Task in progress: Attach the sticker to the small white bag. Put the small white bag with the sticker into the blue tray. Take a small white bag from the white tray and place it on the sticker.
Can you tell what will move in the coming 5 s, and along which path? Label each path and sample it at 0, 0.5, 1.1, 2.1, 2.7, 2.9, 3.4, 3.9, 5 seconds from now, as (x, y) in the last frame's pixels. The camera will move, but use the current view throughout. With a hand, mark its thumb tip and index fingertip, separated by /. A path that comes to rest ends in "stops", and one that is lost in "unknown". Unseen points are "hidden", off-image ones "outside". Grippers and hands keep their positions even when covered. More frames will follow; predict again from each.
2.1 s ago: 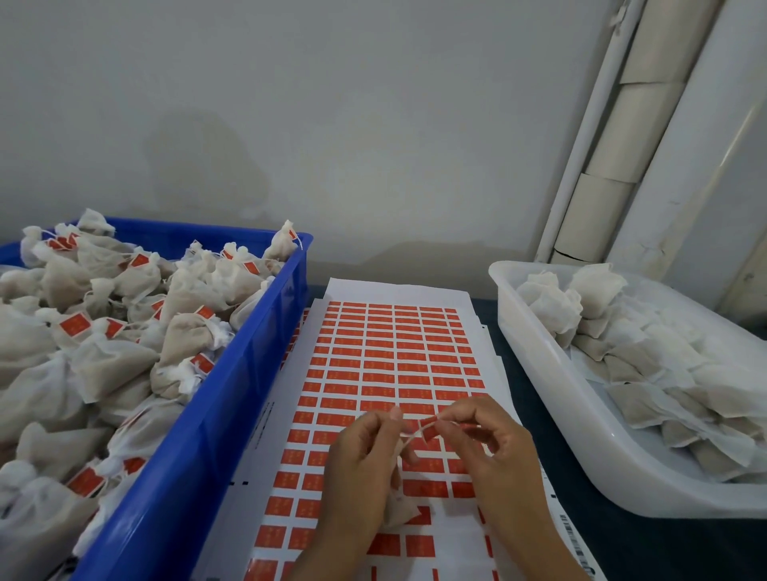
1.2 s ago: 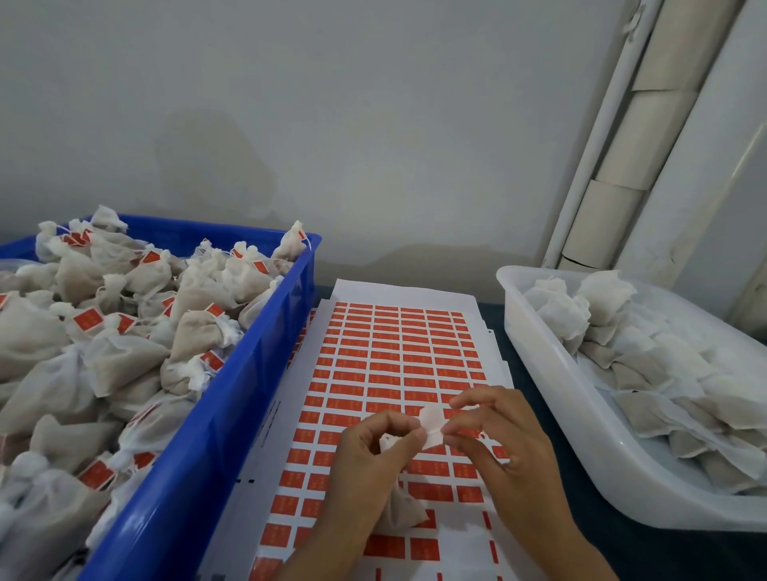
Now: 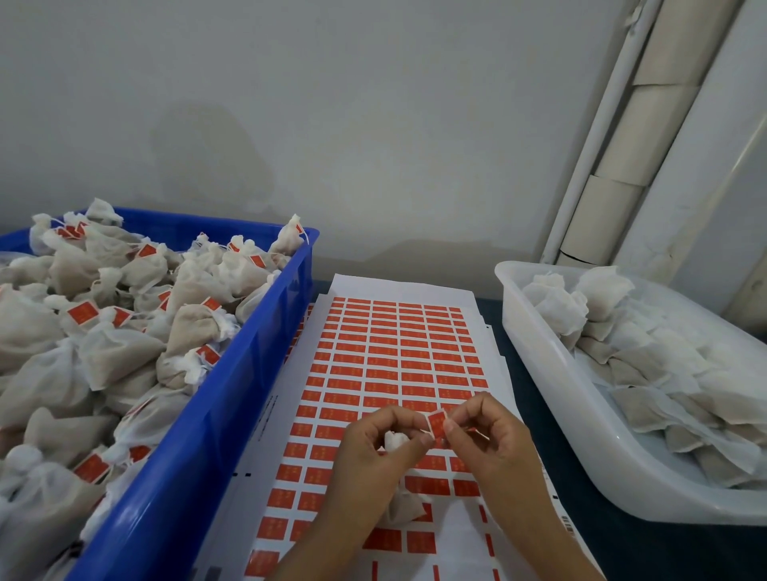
small white drawstring bag: (401, 494) (402, 494) (404, 496) (394, 438) (259, 272) (238, 284) (229, 286) stops
red sticker label: (437, 423) (432, 418) (436, 429) (368, 409) (249, 260) (228, 271) (234, 275) (240, 278) (240, 278)
left hand: (430, 425)/(431, 421) (431, 425)/(428, 431) (436, 434)/(433, 440) (393, 420)/(381, 411) (232, 262)/(226, 279) (216, 276)/(186, 284) (310, 216)/(307, 206) (395, 369)/(386, 360) (389, 370)/(390, 367)
right hand: (439, 420)/(444, 425) (434, 422)/(458, 403) (436, 423)/(437, 438) (449, 402)/(450, 394) (450, 402)/(428, 428) (447, 403)/(428, 430) (444, 410)/(429, 428) (476, 342)/(459, 350) (579, 319)/(580, 322)

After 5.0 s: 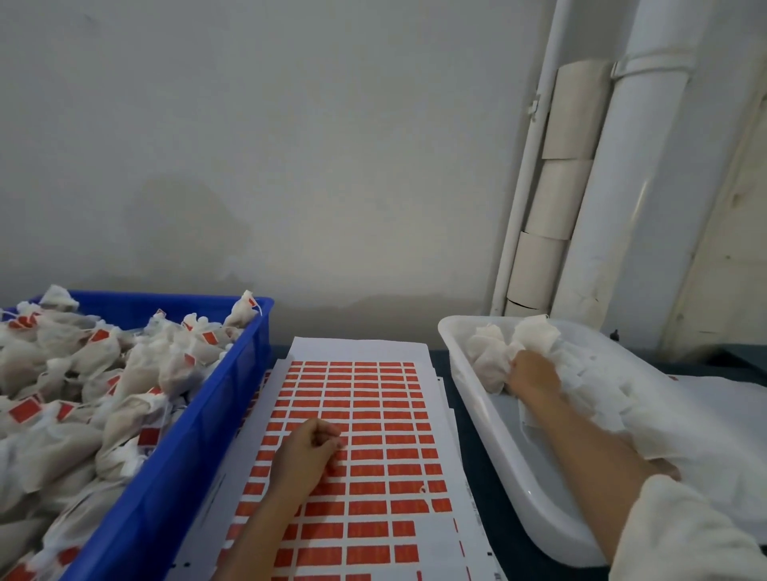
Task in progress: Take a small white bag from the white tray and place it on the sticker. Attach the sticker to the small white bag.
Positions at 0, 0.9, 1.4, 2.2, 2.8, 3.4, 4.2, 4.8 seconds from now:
small white drawstring bag: hidden (372, 487) (329, 465) (351, 480) (340, 518) (338, 518) (333, 511) (341, 518)
left hand: (339, 435)/(339, 433) (375, 451)/(371, 454) (334, 450)/(330, 460) (390, 492)/(346, 405) (370, 476)/(353, 472) (360, 470)/(351, 469) (357, 469)/(347, 466) (375, 484)/(365, 476)

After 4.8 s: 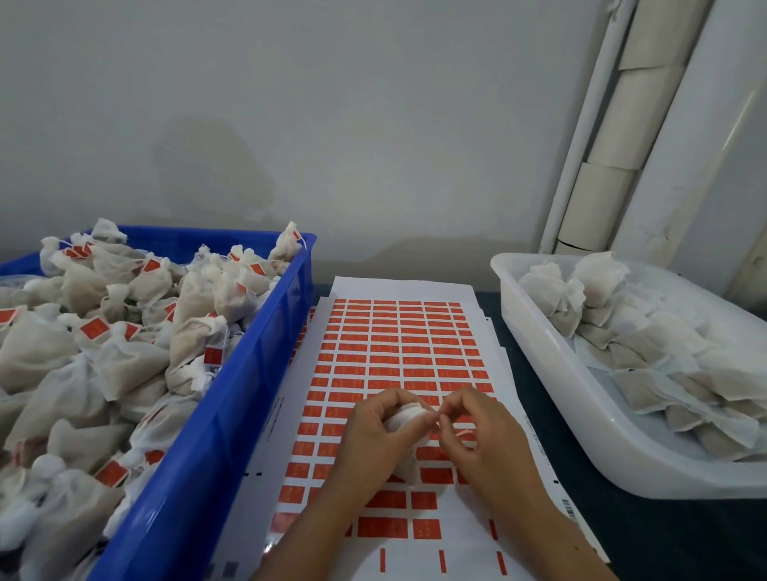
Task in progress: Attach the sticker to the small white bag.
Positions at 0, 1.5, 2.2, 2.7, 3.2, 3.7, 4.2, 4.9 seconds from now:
small white drawstring bag: (405, 440) (409, 429) (419, 449) (419, 452) (419, 455) (430, 460) (435, 464) (428, 454)
left hand: (438, 410)/(428, 401) (419, 394)/(430, 411) (417, 402)/(433, 424) unknown
right hand: (425, 423)/(432, 422) (423, 433)/(417, 421) (431, 406)/(420, 432) unknown

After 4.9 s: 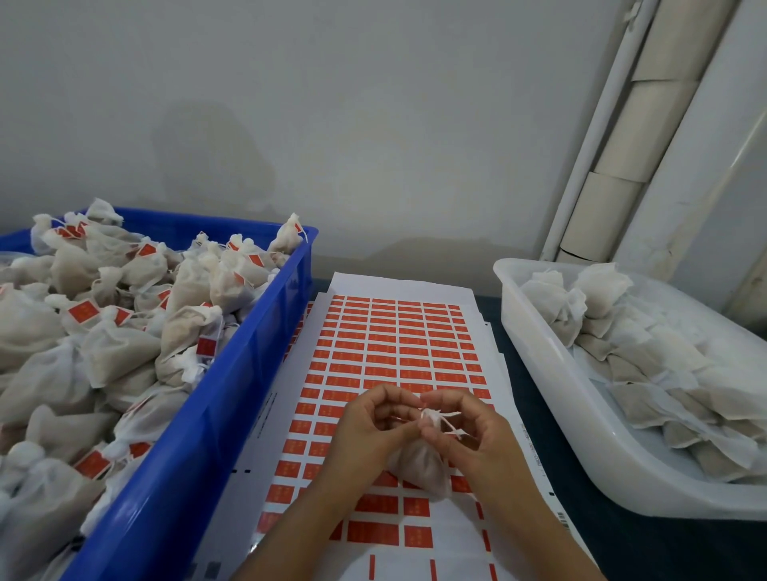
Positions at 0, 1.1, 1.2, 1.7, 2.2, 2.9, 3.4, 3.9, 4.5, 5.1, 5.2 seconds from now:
small white drawstring bag: (423, 459) (416, 445) (420, 441) (423, 445) (422, 457) (421, 455) (421, 445) (425, 450) (425, 446) stops
left hand: (428, 418)/(420, 400) (420, 407)/(420, 400) (418, 407)/(421, 400) (415, 418)/(424, 418) (405, 433)/(423, 438) (413, 429)/(420, 431) (417, 420)/(427, 420) (418, 419)/(428, 421) (419, 415)/(425, 413) (449, 440)/(438, 411) (442, 428)/(436, 410)
right hand: (420, 420)/(420, 400) (416, 422)/(413, 414) (430, 417)/(418, 413) (434, 420)/(425, 413) (434, 431)/(423, 442) (418, 430)/(421, 435) (429, 428)/(433, 428) (440, 431)/(433, 423) (424, 435)/(425, 421) (442, 438)/(442, 431) (445, 417)/(441, 423)

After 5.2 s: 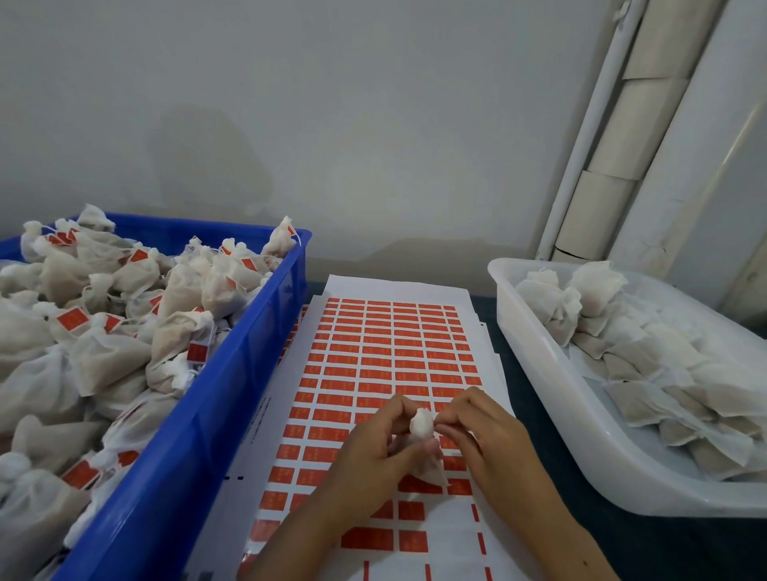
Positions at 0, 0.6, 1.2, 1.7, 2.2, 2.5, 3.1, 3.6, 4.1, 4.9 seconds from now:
small white drawstring bag: (423, 446) (417, 445) (405, 440) (408, 443) (399, 443) (393, 443) (394, 444) (394, 444) (433, 445) (441, 478)
left hand: (436, 430)/(430, 412) (432, 422)/(431, 417) (414, 403)/(414, 418) (425, 410)/(420, 425) (411, 406)/(408, 416) (405, 405)/(401, 416) (406, 405)/(401, 416) (404, 404)/(399, 416) (487, 492)/(445, 427) (468, 481)/(457, 483)
right hand: (439, 419)/(435, 425) (428, 436)/(440, 429) (427, 427)/(443, 437) (442, 414)/(453, 425) (483, 405)/(483, 401) (502, 408)/(492, 398) (508, 436)/(499, 427) (511, 457)/(521, 422) (478, 488)/(517, 410) (470, 492)/(477, 425)

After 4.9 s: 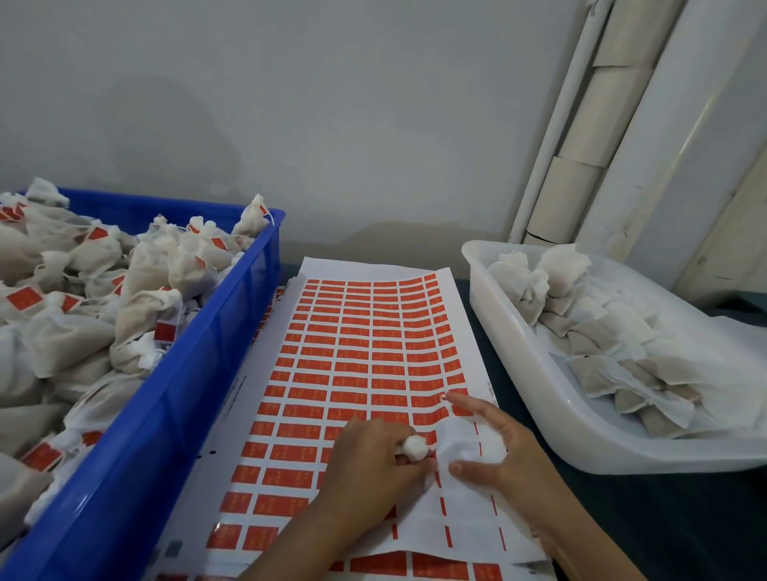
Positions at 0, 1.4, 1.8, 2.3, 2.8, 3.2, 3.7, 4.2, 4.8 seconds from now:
small white drawstring bag: (413, 449) (417, 446) (412, 439) (379, 418) (355, 401) (369, 407) (361, 429) (370, 429) (377, 433)
red sticker label: hidden hidden hidden (422, 438) (388, 406) (411, 408) (422, 410) (458, 384) (457, 399)
left hand: (439, 450)/(429, 453) (436, 444)/(429, 438) (432, 440)/(427, 426) (394, 411)/(392, 416) (375, 383)/(373, 388) (402, 392)/(390, 399) (376, 369)/(376, 387) (389, 384)/(391, 385) (404, 392)/(405, 390)
right hand: (440, 460)/(448, 397) (452, 449)/(464, 402) (442, 459)/(454, 408) (433, 459)/(416, 467) (394, 416)/(397, 389) (395, 411)/(403, 403) (415, 408)/(412, 399) (455, 381)/(456, 368) (414, 403)/(427, 363)

